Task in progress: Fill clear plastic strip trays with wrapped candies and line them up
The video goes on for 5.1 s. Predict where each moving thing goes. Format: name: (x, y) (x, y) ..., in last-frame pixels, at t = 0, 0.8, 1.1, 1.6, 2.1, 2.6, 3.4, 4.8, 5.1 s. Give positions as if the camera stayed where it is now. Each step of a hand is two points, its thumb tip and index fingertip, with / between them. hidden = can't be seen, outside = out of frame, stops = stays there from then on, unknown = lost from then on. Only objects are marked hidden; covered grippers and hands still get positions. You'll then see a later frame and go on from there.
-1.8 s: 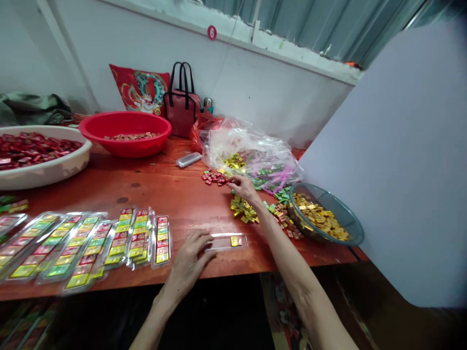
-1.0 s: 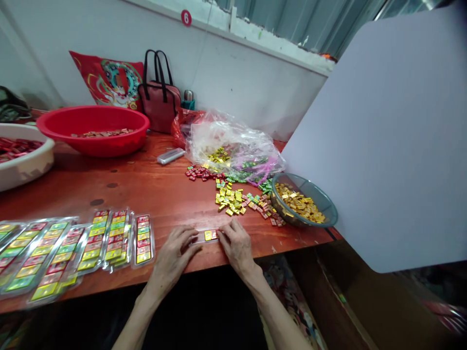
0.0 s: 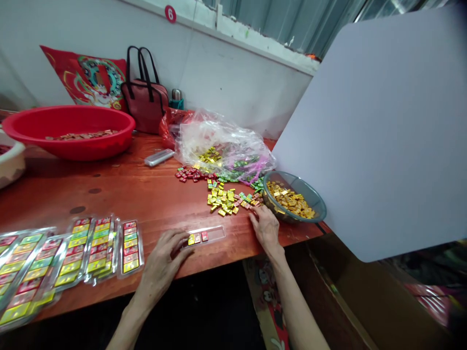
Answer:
yellow wrapped candy: hidden hidden (235, 211) (237, 221) (222, 232) (218, 234) (205, 236) stops
left hand: (193, 246)/(192, 238) (194, 246)/(192, 238) (193, 246)/(191, 237) (194, 246)/(192, 238) (193, 246)/(192, 236) (193, 245)/(192, 237) (195, 249)/(192, 235) (193, 244)/(190, 229) (192, 244)/(189, 228)
right hand: (252, 213)/(250, 211) (244, 218)/(243, 215) (237, 213)/(237, 208) (238, 224)/(237, 218) (224, 234)/(222, 230) (218, 238)/(216, 234) (225, 242)/(220, 240) (207, 252)/(207, 255) (207, 252)/(206, 254)

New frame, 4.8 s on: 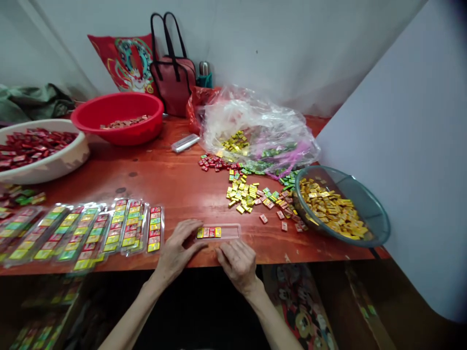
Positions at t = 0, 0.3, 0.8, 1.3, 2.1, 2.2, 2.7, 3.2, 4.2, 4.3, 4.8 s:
green wrapped candy: hidden hidden hidden hidden hidden hidden (241, 174) (230, 174) (231, 225) (235, 222) (229, 230)
right hand: (219, 250)/(218, 253) (219, 250)/(218, 251) (219, 244)/(219, 247) (219, 245)/(218, 247) (270, 199)/(271, 189) (271, 200)/(269, 193) (240, 182)/(238, 182) (228, 178)/(227, 176) (232, 226)/(231, 220) (234, 224)/(235, 219) (232, 230)/(226, 227)

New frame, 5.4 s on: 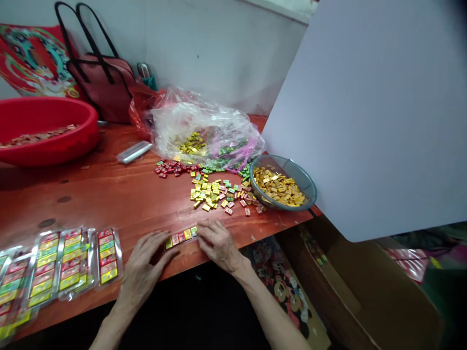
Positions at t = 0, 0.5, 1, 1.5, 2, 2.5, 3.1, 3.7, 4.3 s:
pink wrapped candy: hidden (245, 203) (199, 227) (197, 227) (199, 228) (199, 228) (199, 228) hidden hidden
red wrapped candy: hidden hidden hidden hidden (176, 169) (212, 212) (215, 224) (201, 229) (203, 226)
left hand: (176, 251)/(172, 234) (178, 250)/(172, 233) (178, 248)/(172, 232) (175, 248)/(171, 232) (174, 249)/(169, 233) (184, 247)/(181, 226) (201, 240)/(203, 229) (197, 239)/(200, 230) (197, 241)/(198, 232)
right hand: (203, 235)/(198, 233) (241, 213)/(237, 212) (201, 225)/(198, 228) (196, 217)/(195, 223) (179, 171)/(173, 174) (211, 212)/(207, 208) (215, 224)/(213, 220) (202, 228)/(198, 230) (197, 232)/(197, 231)

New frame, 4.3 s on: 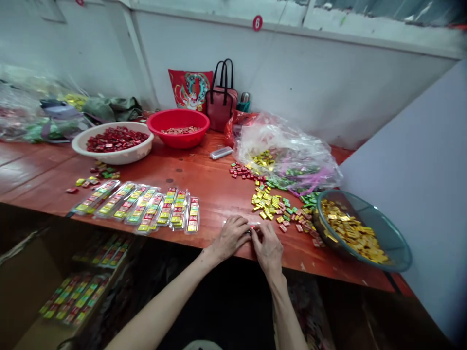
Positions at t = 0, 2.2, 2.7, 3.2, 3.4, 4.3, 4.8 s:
clear plastic strip tray: (242, 228) (190, 222) stops
clear plastic strip tray: hidden hidden (202, 152) (222, 213) (230, 229) (242, 233) (243, 233)
stack of empty clear trays: (221, 153) (218, 161) (224, 170) stops
red wrapped candy: (253, 228) (197, 202) (197, 202) hidden hidden hidden hidden
right hand: (253, 229)/(252, 229) (209, 151)/(211, 148) (202, 149)/(203, 151) (229, 215)/(226, 218) (242, 237)/(238, 239) (261, 182)/(261, 181) (281, 193)/(278, 194)

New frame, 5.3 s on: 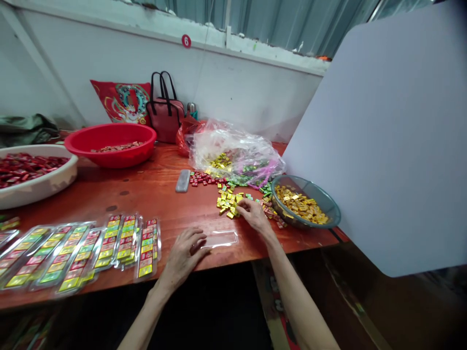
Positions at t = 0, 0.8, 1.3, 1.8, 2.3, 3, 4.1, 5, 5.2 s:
clear plastic strip tray: (215, 239) (212, 239) (210, 242) (210, 240) (214, 239) (213, 239) (201, 242) (209, 239) (209, 239)
yellow wrapped candy: (236, 206) (226, 237) (221, 241) (218, 238) (214, 238) stops
pink wrapped candy: hidden hidden hidden hidden (265, 217) (229, 236) (218, 236) stops
red wrapped candy: hidden hidden hidden hidden hidden hidden (201, 182) (223, 234) (223, 234)
right hand: (237, 208)/(237, 209) (227, 233)/(228, 233) (224, 237)/(222, 240) (222, 236)/(220, 240) (263, 220)/(263, 217) (231, 236)/(231, 236) (203, 183)/(201, 182) (223, 199)/(223, 200) (219, 191)/(218, 190)

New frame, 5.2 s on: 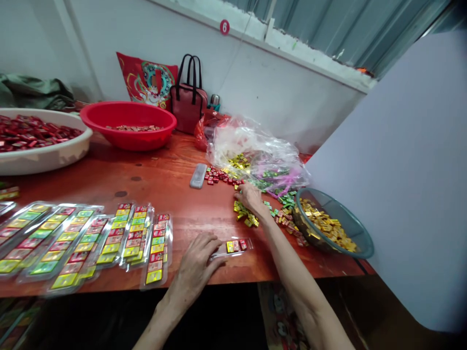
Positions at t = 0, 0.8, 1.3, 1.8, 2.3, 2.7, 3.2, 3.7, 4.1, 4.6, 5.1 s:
yellow wrapped candy: (238, 192) (279, 232) (269, 243) (253, 247) stops
green wrapped candy: hidden hidden hidden hidden hidden (267, 203) (272, 217) (267, 241) (250, 243) stops
right hand: (237, 193)/(236, 192) (276, 224)/(269, 220) (264, 240)/(260, 233) (251, 252)/(242, 249) (253, 249)/(247, 243) (268, 202)/(266, 202) (274, 218)/(270, 210) (268, 240)/(266, 234) (253, 240)/(250, 241) (247, 240)/(243, 244) (294, 230)/(288, 224)

